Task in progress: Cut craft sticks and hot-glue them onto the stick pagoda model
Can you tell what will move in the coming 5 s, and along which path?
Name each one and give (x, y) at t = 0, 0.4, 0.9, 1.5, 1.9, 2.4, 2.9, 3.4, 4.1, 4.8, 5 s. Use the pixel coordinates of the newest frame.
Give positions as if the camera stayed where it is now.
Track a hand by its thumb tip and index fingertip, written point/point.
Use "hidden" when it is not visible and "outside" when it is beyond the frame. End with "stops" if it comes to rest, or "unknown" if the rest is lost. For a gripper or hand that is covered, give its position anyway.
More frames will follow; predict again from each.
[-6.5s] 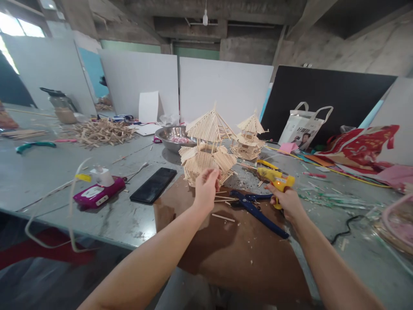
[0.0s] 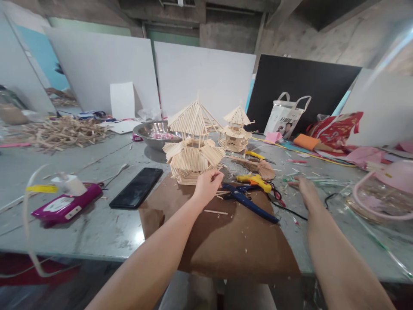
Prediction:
short wooden craft stick: hidden hidden (223, 175) (235, 183) (235, 181) (227, 174) (215, 152) (204, 141) (204, 138) (217, 160) (227, 178)
left hand: (223, 175)/(224, 180) (224, 176)/(224, 181) (226, 179)/(227, 184) (238, 185)/(238, 189) (235, 185)/(234, 190) (229, 179)/(228, 183) (214, 154)/(214, 159) (205, 139)/(203, 145) (205, 135)/(206, 142) (216, 157)/(216, 164) (230, 180)/(226, 187)
right hand: (297, 178)/(292, 179) (281, 185)/(284, 190) (283, 185)/(282, 186) (240, 183)/(239, 182) (240, 184)/(239, 179) (230, 172)/(229, 173) (218, 151)/(220, 150) (234, 182)/(233, 185) (230, 188)/(228, 190) (235, 183)/(233, 177) (236, 185)/(230, 175)

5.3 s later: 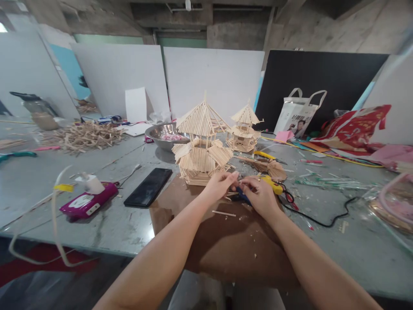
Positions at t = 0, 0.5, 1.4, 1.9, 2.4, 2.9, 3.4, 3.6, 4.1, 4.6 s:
blue-handled cutter: (243, 196) (243, 196) (247, 189) (262, 169) (259, 170) (262, 175) (252, 179) stops
short wooden craft stick: (237, 179) (243, 179) (237, 172) (237, 171) (237, 172) (236, 170) (241, 174) stops
left hand: (239, 174)/(239, 186) (243, 182)/(242, 187) (238, 175)/(234, 179) (236, 174)/(235, 177) (237, 176)/(236, 180) (236, 173)/(234, 176) (241, 177)/(240, 180) stops
right hand: (242, 185)/(238, 185) (244, 183)/(240, 181) (250, 195)/(254, 197) (258, 180)/(257, 176) (253, 185)/(250, 178) (255, 185)/(246, 177) (252, 190)/(248, 176) stops

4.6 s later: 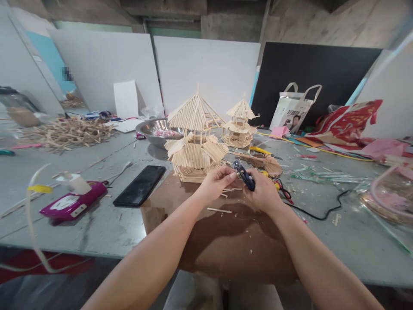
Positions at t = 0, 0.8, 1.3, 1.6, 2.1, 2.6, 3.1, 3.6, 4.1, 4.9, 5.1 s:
blue-handled cutter: (245, 176) (243, 178) (242, 177) (255, 170) (262, 169) (257, 170) (242, 173) stops
short wooden craft stick: (236, 172) (235, 175) (233, 175) (229, 168) stops
left hand: (238, 175)/(233, 180) (240, 179)/(239, 184) (237, 178)/(237, 186) (231, 170)/(230, 179) (231, 172)/(230, 183) (230, 171)/(233, 180) (231, 173)/(234, 175) (230, 174)/(232, 179) stops
right hand: (246, 187)/(243, 175) (243, 187)/(243, 181) (245, 186)/(243, 179) (248, 178)/(247, 171) (261, 174)/(247, 161) (247, 189)/(239, 181) (244, 187)/(241, 175) (244, 188)/(242, 175) (245, 189)/(243, 180) (245, 187)/(242, 175) (243, 189)/(241, 174)

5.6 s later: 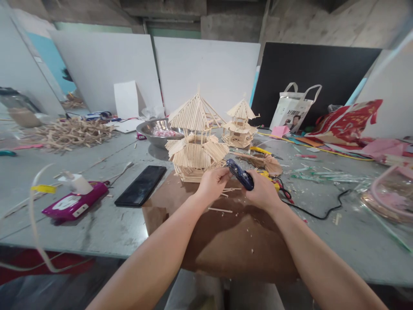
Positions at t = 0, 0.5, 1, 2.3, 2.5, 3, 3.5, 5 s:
right hand: (245, 188)/(243, 176) (243, 187)/(243, 175) (252, 184)/(250, 167) (247, 188)/(245, 177) (247, 188)/(246, 179) (246, 188)/(246, 179) (245, 188)/(245, 176) (243, 189)/(244, 177)

